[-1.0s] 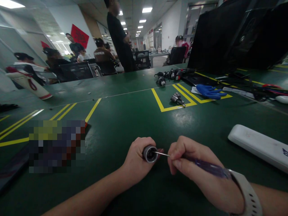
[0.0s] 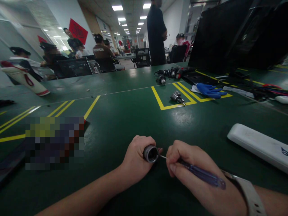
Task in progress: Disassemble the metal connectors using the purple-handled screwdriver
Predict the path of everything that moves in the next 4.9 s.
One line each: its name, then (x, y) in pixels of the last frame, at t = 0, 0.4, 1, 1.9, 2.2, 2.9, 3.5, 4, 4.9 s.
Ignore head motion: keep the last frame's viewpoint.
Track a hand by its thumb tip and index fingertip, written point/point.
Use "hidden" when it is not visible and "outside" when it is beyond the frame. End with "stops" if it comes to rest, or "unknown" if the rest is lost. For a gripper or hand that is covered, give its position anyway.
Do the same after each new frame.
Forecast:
purple-handled screwdriver: (189, 168) (189, 155) (189, 155) (189, 155) (192, 159) (190, 157) (190, 156) (191, 161) (191, 158)
right hand: (175, 163)/(175, 171) (173, 156)/(174, 159) (172, 156)/(174, 159) (173, 156)/(174, 160) (173, 158)/(175, 163) (173, 157)/(177, 162) (173, 156)/(174, 159) (172, 159)/(175, 165) (172, 159)/(175, 166)

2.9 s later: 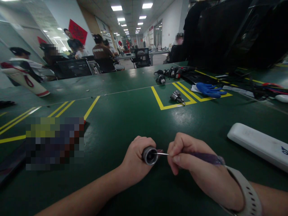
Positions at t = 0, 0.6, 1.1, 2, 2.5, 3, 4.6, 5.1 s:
purple-handled screwdriver: (191, 157) (190, 155) (191, 161) (191, 158) (193, 160) (190, 155) (183, 161) (176, 159)
cylindrical metal connector: (150, 156) (150, 157) (150, 154) (150, 157) (150, 155) (149, 156) (145, 150) (145, 153)
left hand: (159, 152)/(153, 157) (159, 153)/(153, 158) (159, 150)/(153, 156) (159, 152)/(154, 158) (159, 150)/(154, 156) (159, 152)/(153, 158) (157, 150)/(150, 152) (155, 149)/(149, 153)
right hand: (174, 157)/(177, 162) (174, 156)/(174, 159) (172, 159)/(176, 166) (172, 159)/(175, 166) (173, 160)/(178, 167) (173, 157)/(175, 160) (178, 158)/(165, 161) (173, 159)/(154, 162)

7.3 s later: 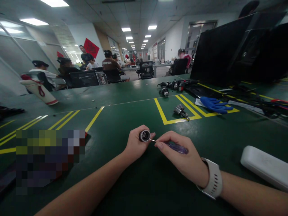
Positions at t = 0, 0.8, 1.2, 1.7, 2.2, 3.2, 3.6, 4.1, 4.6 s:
purple-handled screwdriver: (168, 145) (171, 148) (171, 147) (170, 147) (171, 148) (172, 147) (171, 150) (173, 147) (172, 150)
cylindrical metal connector: (144, 136) (146, 138) (146, 138) (146, 139) stops
left hand: (155, 134)/(149, 138) (156, 137)/(151, 140) (156, 137)/(151, 141) (155, 141)/(151, 142) (156, 138)/(151, 141) (156, 141)/(152, 142) (157, 138)/(152, 142) (156, 143)/(152, 144) (157, 139)/(152, 143)

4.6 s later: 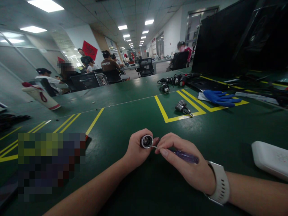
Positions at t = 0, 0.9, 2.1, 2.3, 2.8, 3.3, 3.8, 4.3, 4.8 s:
purple-handled screwdriver: (174, 153) (173, 149) (172, 142) (172, 142) (173, 142) (179, 132) (177, 130) (177, 132) (174, 137)
cylindrical metal connector: (147, 142) (145, 141) (146, 141) (146, 140) (148, 140) (156, 127) (155, 130) (152, 128) (150, 128)
left hand: (158, 140)/(152, 144) (157, 140)/(151, 143) (156, 141)/(151, 143) (156, 141)/(151, 143) (157, 141)/(153, 140) (163, 129)/(158, 128) (165, 132)/(161, 132) (161, 128)/(157, 129) (160, 126)/(155, 129)
right hand: (163, 150)/(159, 154) (163, 148)/(158, 150) (162, 141)/(157, 142) (163, 140)/(157, 141) (164, 140)/(158, 141) (169, 127)/(168, 131) (168, 127)/(167, 130) (169, 128)/(164, 132) (166, 134)/(160, 136)

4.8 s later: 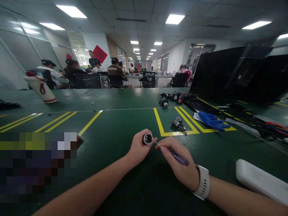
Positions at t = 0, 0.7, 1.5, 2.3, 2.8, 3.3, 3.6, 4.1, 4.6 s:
purple-handled screwdriver: (170, 152) (172, 151) (169, 156) (170, 159) (170, 159) (171, 156) (169, 154) stops
right hand: (163, 148)/(157, 149) (164, 147)/(160, 151) (163, 152)/(158, 155) (163, 154)/(160, 158) (162, 157)/(156, 158) (165, 153)/(160, 156) (163, 150)/(158, 153) (162, 152)/(158, 156) (162, 152)/(159, 156)

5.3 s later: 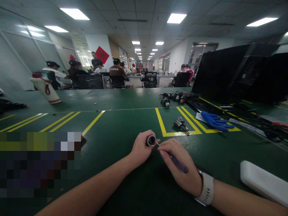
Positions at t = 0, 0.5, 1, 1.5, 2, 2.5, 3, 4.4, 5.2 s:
purple-handled screwdriver: (170, 155) (170, 156) (171, 153) (163, 149) (174, 131) (178, 124) (180, 129) (168, 153) (167, 150)
cylindrical metal connector: (151, 141) (150, 140) (152, 143) (153, 148) (168, 128) stops
cylindrical metal connector: (180, 125) (180, 125) (180, 125) (180, 125) hidden hidden hidden (151, 136) (149, 138)
left hand: (160, 141)/(155, 143) (161, 142)/(154, 142) (162, 146)/(157, 145) (160, 152)/(163, 142) (164, 149)/(163, 135) (165, 151)/(167, 140) (165, 152)/(168, 139) (158, 140)/(155, 136) (156, 140)/(153, 140)
right hand: (165, 153)/(160, 156) (164, 154)/(158, 155) (165, 155)/(159, 151) (160, 154)/(156, 149) (172, 132)/(169, 131) (178, 125)/(174, 124) (184, 130)/(177, 128) (164, 152)/(160, 157) (162, 148)/(158, 154)

